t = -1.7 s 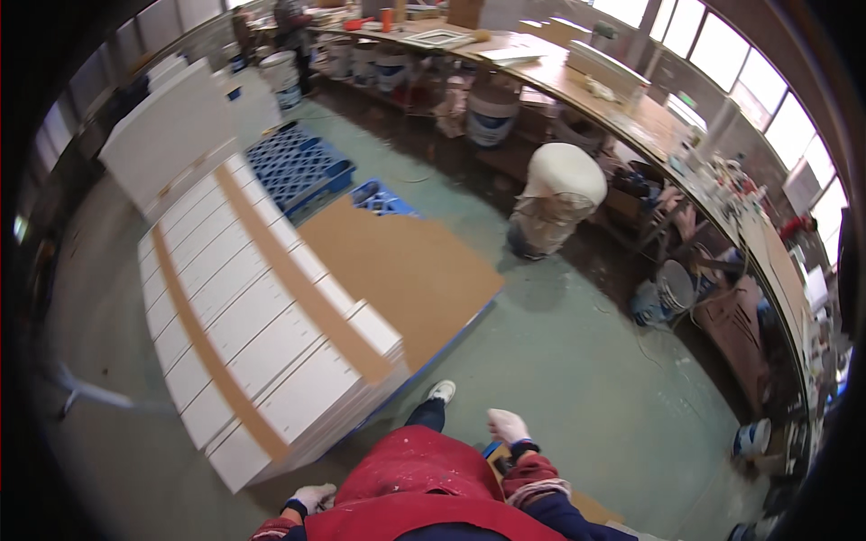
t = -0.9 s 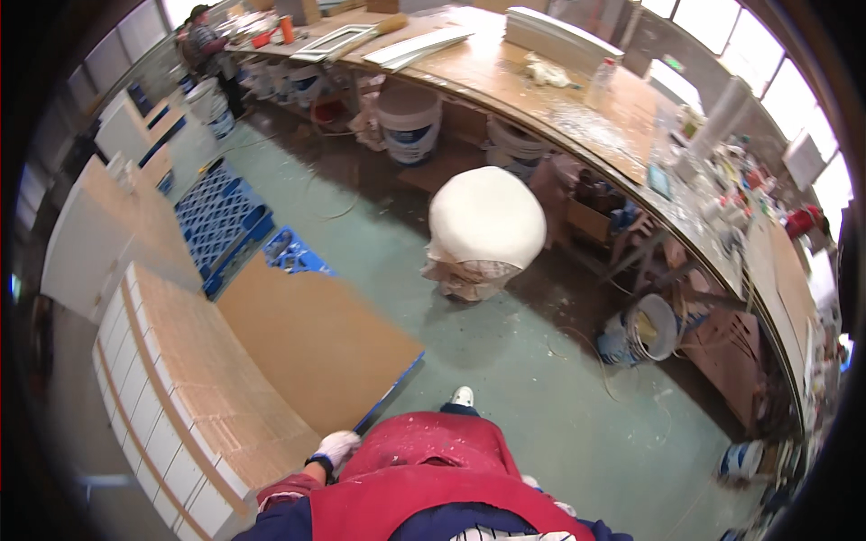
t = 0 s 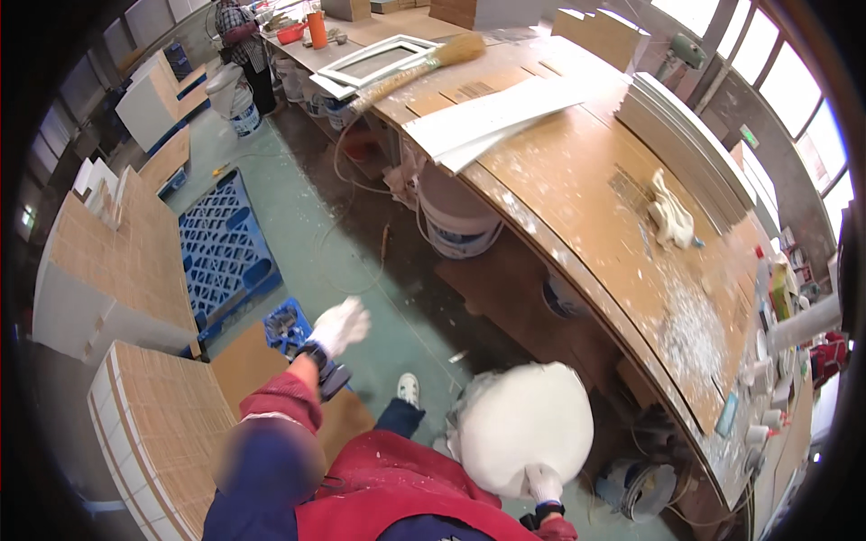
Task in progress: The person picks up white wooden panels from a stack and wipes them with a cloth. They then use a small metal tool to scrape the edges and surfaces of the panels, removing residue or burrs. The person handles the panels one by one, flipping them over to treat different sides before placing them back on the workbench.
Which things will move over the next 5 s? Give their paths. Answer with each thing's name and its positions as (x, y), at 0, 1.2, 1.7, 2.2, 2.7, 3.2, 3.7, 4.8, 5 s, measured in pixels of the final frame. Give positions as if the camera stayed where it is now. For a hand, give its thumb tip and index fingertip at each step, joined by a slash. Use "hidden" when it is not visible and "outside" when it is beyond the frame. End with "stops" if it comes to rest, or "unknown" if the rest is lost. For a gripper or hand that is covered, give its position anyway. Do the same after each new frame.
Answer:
bunch of white drilled panels: (494, 118) (496, 99) (486, 111) (487, 112) (494, 109) (496, 133) (486, 142) (360, 232) (308, 325)
left hand: (345, 302)/(354, 313) (411, 158)/(413, 164) (408, 169)/(408, 178) (411, 179)/(403, 182) (429, 172)/(408, 146) (434, 163)/(414, 148) (419, 175)/(395, 159) (285, 329)/(303, 334) (286, 420)/(294, 421)
right hand: (529, 465)/(530, 471) (565, 103)/(576, 94) (538, 103)/(541, 93) (559, 89)/(558, 97) (595, 83)/(580, 90) (595, 88)/(579, 96) (593, 99)/(583, 106) (441, 119)/(448, 137) (349, 166)/(362, 187)

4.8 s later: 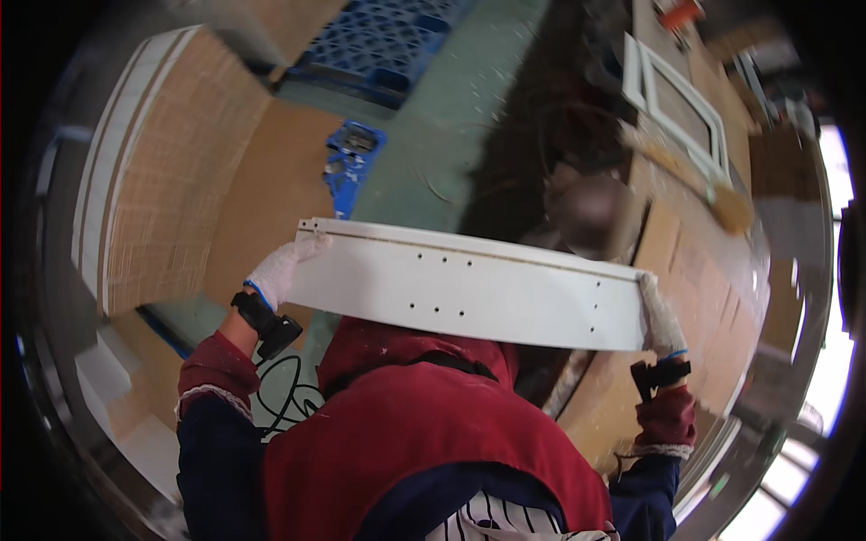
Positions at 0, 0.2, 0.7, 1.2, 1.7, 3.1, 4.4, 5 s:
bunch of white drilled panels: (471, 288) (359, 272) (276, 265) (234, 348) (208, 377) (95, 330) (115, 335) (115, 334)
left hand: (324, 239)/(337, 248) (251, 281)/(259, 277) (263, 382)/(275, 373) (311, 438)/(314, 426) (276, 453)/(283, 448) (99, 385)/(110, 383) (127, 362)/(134, 360) (129, 362)/(135, 361)
right hand: (649, 282)/(631, 285) (556, 198)/(539, 213) (271, 108)/(299, 117) (155, 274)/(170, 256) (148, 326)/(161, 309) (80, 263)/(90, 260) (96, 316)/(100, 308) (97, 316)/(100, 310)

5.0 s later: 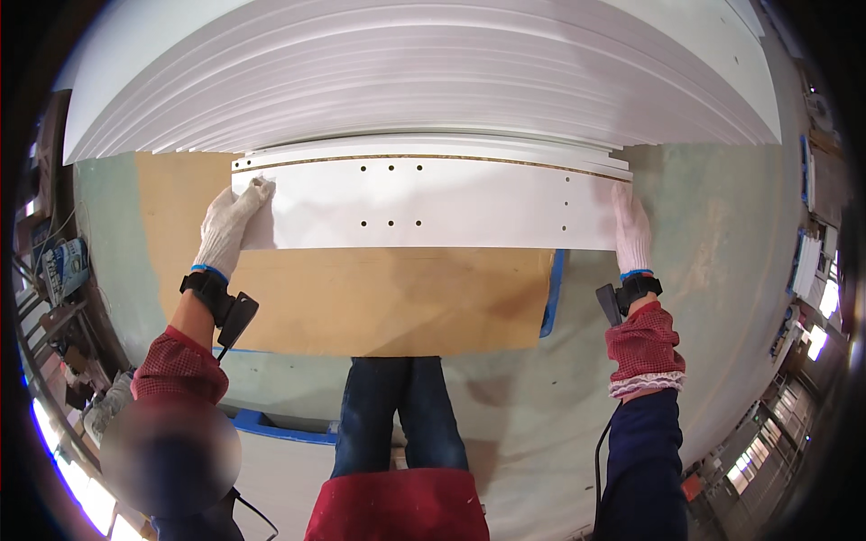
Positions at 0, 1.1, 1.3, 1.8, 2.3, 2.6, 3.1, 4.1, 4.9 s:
bunch of white drilled panels: (433, 203) (429, 196) (425, 200) (417, 339) (414, 273) (422, 213) (431, 180) (428, 181) (409, 180)
left hand: (265, 185)/(256, 198) (220, 219)/(230, 221) (257, 224)/(260, 221) (270, 364)/(272, 334) (261, 299)/(256, 269) (256, 232)/(252, 219) (237, 188)/(268, 191) (247, 194)/(258, 193) (272, 205)/(262, 222)
right hand: (619, 186)/(616, 187) (622, 210)/(622, 206) (605, 214)/(611, 206) (588, 322)/(581, 313) (618, 258)/(617, 251) (613, 214)/(618, 209) (639, 174)/(615, 179) (648, 176)/(610, 181) (621, 199)/(625, 174)

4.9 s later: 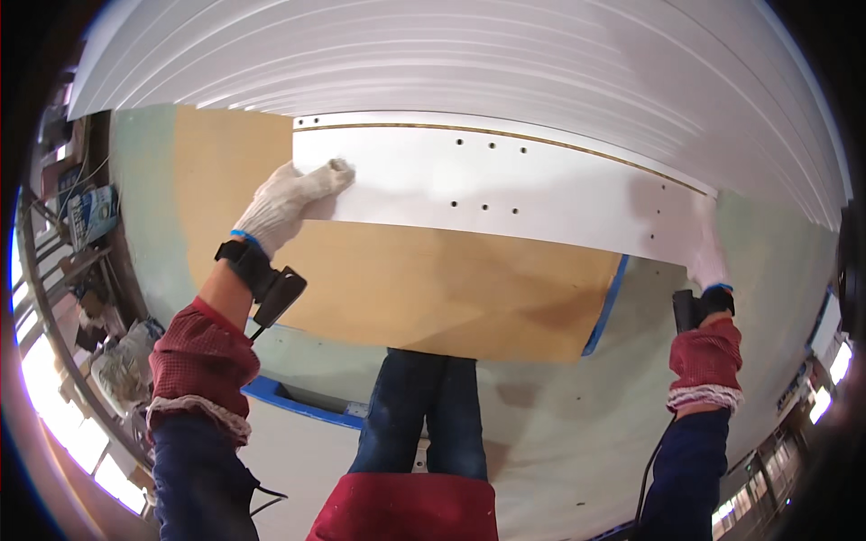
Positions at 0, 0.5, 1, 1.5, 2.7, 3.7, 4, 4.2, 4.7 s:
bunch of white drilled panels: (507, 183) (500, 174) (487, 188) (478, 177) (420, 201) (401, 209) (401, 209) (404, 199) (449, 182)
left hand: (341, 181)/(324, 196) (330, 179)/(325, 169) (335, 178)/(340, 163) (411, 204)/(406, 197) (347, 214)/(341, 179) (343, 268)/(337, 250) (308, 278)/(322, 250) (322, 152)/(338, 155) (338, 139)/(351, 131)
right hand: (690, 235)/(697, 210) (733, 238)/(715, 239) (728, 242)/(702, 228) (601, 244)/(599, 241) (728, 226)/(708, 212) (731, 260)/(714, 261) (684, 296)/(712, 270) (746, 217)/(725, 217) (722, 201)/(699, 206)

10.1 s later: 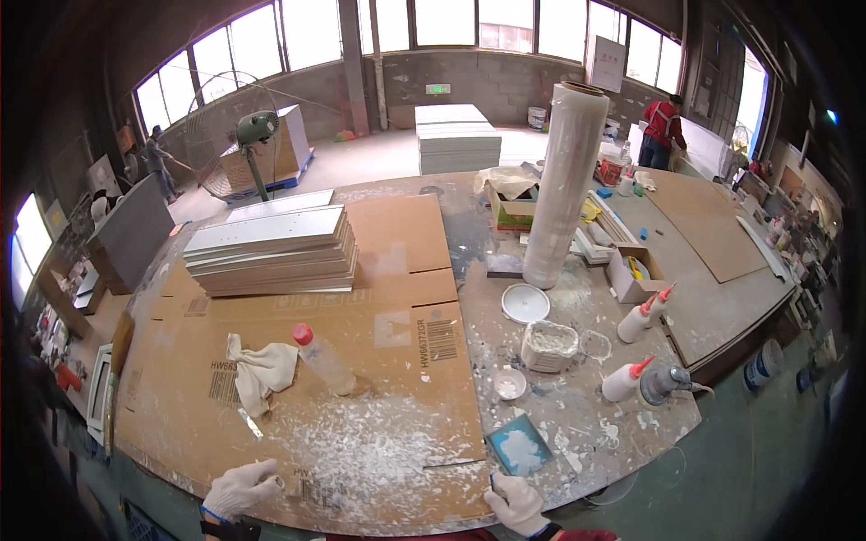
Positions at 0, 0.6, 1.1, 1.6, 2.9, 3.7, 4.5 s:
tall stack of white panels: (271, 250) (271, 250) (271, 250) (271, 250) (271, 250) (271, 250) (275, 270)
white cloth: (261, 371) (261, 371) (261, 371) (261, 371) (372, 366) hidden hidden
clear bottle with red cap: (325, 361) (325, 361) (325, 361) (325, 361) (472, 338) hidden hidden
left hand: (277, 483)/(269, 480) (271, 482)/(272, 468) (249, 500)/(252, 489) (225, 483)/(224, 468) (375, 407)/(385, 361) (195, 287)/(208, 287) (209, 316)/(208, 302)
right hand: (485, 499)/(494, 483) (491, 496)/(501, 478) (506, 482)/(521, 465) (345, 475)/(345, 445) (476, 355)/(512, 329) (436, 254)/(441, 256) (450, 299)/(456, 287)

